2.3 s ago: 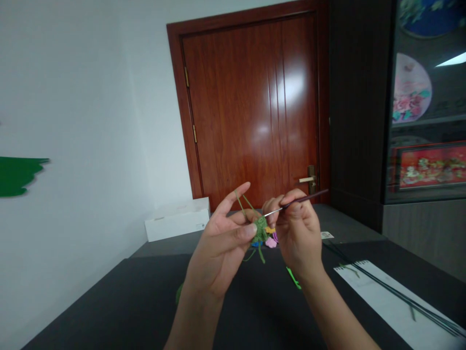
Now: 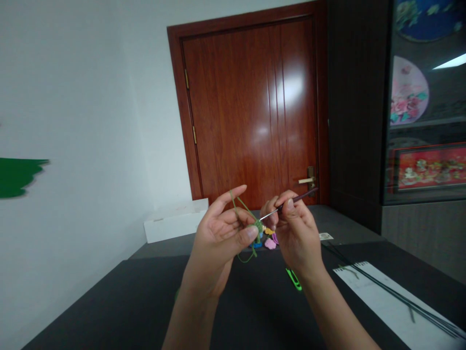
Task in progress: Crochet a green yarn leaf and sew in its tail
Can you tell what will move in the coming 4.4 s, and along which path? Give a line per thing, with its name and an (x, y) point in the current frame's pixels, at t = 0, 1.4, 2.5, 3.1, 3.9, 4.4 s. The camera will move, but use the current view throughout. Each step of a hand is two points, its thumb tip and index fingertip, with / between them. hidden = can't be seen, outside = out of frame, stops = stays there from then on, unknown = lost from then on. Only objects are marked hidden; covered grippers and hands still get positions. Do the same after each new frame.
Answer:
dark-handled crochet hook: (288, 203) (277, 209) (269, 211) (283, 206) (308, 268) (286, 202)
green crocheted yarn leaf: (258, 229) (259, 226) (253, 222) (258, 219) (263, 233) (261, 228)
left hand: (264, 228)/(245, 188) (264, 228)/(234, 180) (261, 221)/(228, 177) (259, 220)/(235, 186) (265, 229)/(255, 197) (262, 229)/(241, 182)
right hand: (286, 199)/(281, 209) (268, 202)/(273, 218) (262, 204)/(268, 217) (267, 203)/(270, 207) (265, 225)/(269, 226) (282, 194)/(280, 211)

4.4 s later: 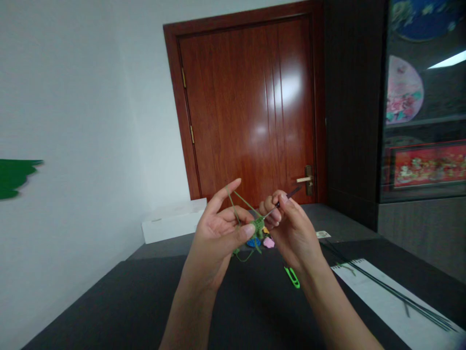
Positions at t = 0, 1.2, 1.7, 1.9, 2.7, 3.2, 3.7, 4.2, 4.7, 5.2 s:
dark-handled crochet hook: (282, 201) (272, 206) (279, 202) (291, 257) (271, 207) (280, 200) (293, 198) (300, 237) (292, 265) (291, 263)
green crocheted yarn leaf: (258, 227) (258, 226) (259, 226) (262, 237) (259, 226) (254, 225) (252, 223) (246, 219) (243, 218) (252, 224)
left hand: (259, 228)/(239, 183) (260, 226)/(240, 184) (262, 229)/(241, 183) (264, 230)/(250, 190) (263, 233)/(248, 189) (259, 226)/(247, 196) (258, 225)/(246, 197) (253, 221)/(240, 193) (256, 221)/(243, 192) (256, 224)/(240, 192)
right hand: (278, 194)/(276, 210) (267, 202)/(267, 205) (264, 201)/(267, 205) (260, 221)/(263, 220) (262, 205)/(263, 208) (273, 198)/(272, 203) (274, 203)/(274, 207) (258, 228)/(256, 235) (253, 233)/(251, 236) (259, 234)/(261, 237)

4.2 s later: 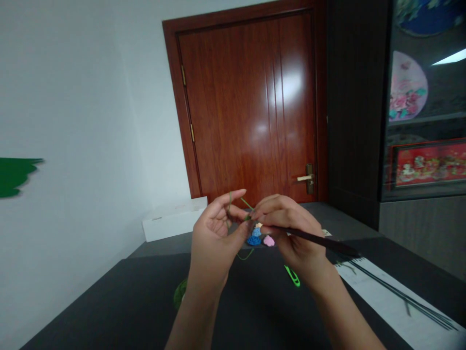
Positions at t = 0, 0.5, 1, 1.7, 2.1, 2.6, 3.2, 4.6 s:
dark-handled crochet hook: (304, 235) (297, 264) (296, 262) (299, 207) (275, 208) (268, 207) stops
left hand: (256, 219)/(243, 191) (259, 220)/(246, 189) (260, 223)/(243, 190) (255, 215)/(233, 177) (257, 219)/(245, 187) (252, 211)/(229, 178) (256, 213)/(228, 174) (263, 225)/(234, 176)
right hand: (261, 226)/(260, 234) (256, 232)/(255, 234) (263, 232)/(265, 236) (277, 206)/(275, 210) (264, 205)/(262, 216) (262, 200)/(261, 210) (266, 202)/(266, 206) (263, 200)/(266, 214)

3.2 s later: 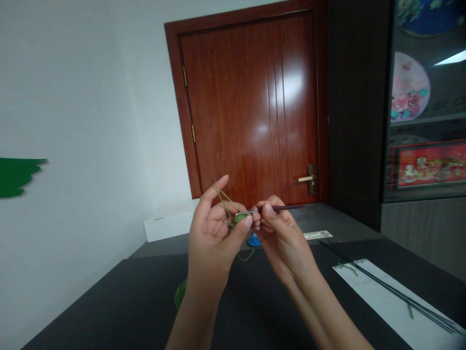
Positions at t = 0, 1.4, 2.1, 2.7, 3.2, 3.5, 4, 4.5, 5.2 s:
dark-handled crochet hook: (268, 209) (269, 208) (267, 212) (275, 206) (304, 244) (290, 205) (294, 270) (281, 205) (275, 206)
green crocheted yarn leaf: (241, 219) (253, 227) (257, 230) stops
left hand: (253, 216)/(226, 177) (260, 228)/(232, 178) (258, 224)/(235, 183) (259, 228)/(215, 175) (261, 231)/(236, 187) (258, 234)/(236, 184) (262, 231)/(236, 186) (259, 229)/(230, 179) (258, 231)/(237, 183)
right hand: (263, 205)/(264, 209) (261, 202)/(264, 216) (258, 206)/(262, 220) (260, 206)/(268, 225) (263, 230)/(267, 231) (288, 201)/(282, 210) (260, 229)/(263, 232) (273, 199)/(275, 213) (267, 199)/(269, 214)

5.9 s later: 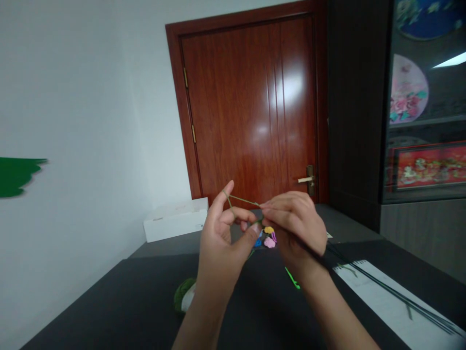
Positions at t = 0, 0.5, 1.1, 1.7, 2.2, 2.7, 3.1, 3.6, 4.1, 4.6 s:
dark-handled crochet hook: (300, 240) (283, 204) (297, 201) (298, 201) (303, 201) (323, 223) (317, 217) (314, 216) (309, 221) (315, 236)
green crocheted yarn leaf: (260, 226) (260, 222) (258, 223) (260, 222) (259, 222) (257, 219) (255, 218) (254, 217) (255, 217) (258, 214)
left hand: (262, 224)/(230, 184) (262, 226)/(238, 185) (260, 222)/(236, 187) (261, 224)/(237, 189) (259, 222)/(236, 188) (258, 221)/(236, 186) (256, 221)/(238, 189) (254, 220)/(237, 191) (254, 220)/(237, 191) (260, 214)/(226, 185)
right hand: (267, 214)/(265, 217) (279, 201)/(275, 206) (285, 204)/(282, 208) (286, 202)/(282, 205) (284, 205)/(280, 209) (281, 221)/(279, 219) (285, 217)/(282, 215) (281, 217)/(278, 216) (273, 220)/(269, 219) (279, 221)/(273, 219)

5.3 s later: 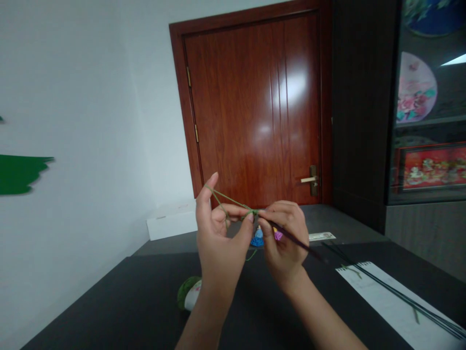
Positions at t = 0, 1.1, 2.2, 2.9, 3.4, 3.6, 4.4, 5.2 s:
dark-handled crochet hook: (290, 236) (303, 237) (298, 267) (292, 205) (284, 206) (274, 208) (291, 205) (281, 211)
green crocheted yarn leaf: (254, 215) (262, 228) (261, 234) (259, 232) (261, 232) (260, 230) (258, 232) (263, 236)
left hand: (253, 212)/(212, 176) (261, 226)/(249, 191) (264, 227)/(250, 193) (260, 229)/(245, 186) (262, 227)/(246, 186) (261, 225)/(243, 186) (258, 228)/(245, 188) (263, 232)/(244, 188)
right hand: (261, 219)/(259, 218) (273, 225)/(274, 226) (265, 226)/(263, 232) (292, 202)/(286, 210) (284, 200)/(279, 212) (272, 200)/(272, 216) (290, 199)/(285, 211) (270, 213)/(268, 218)

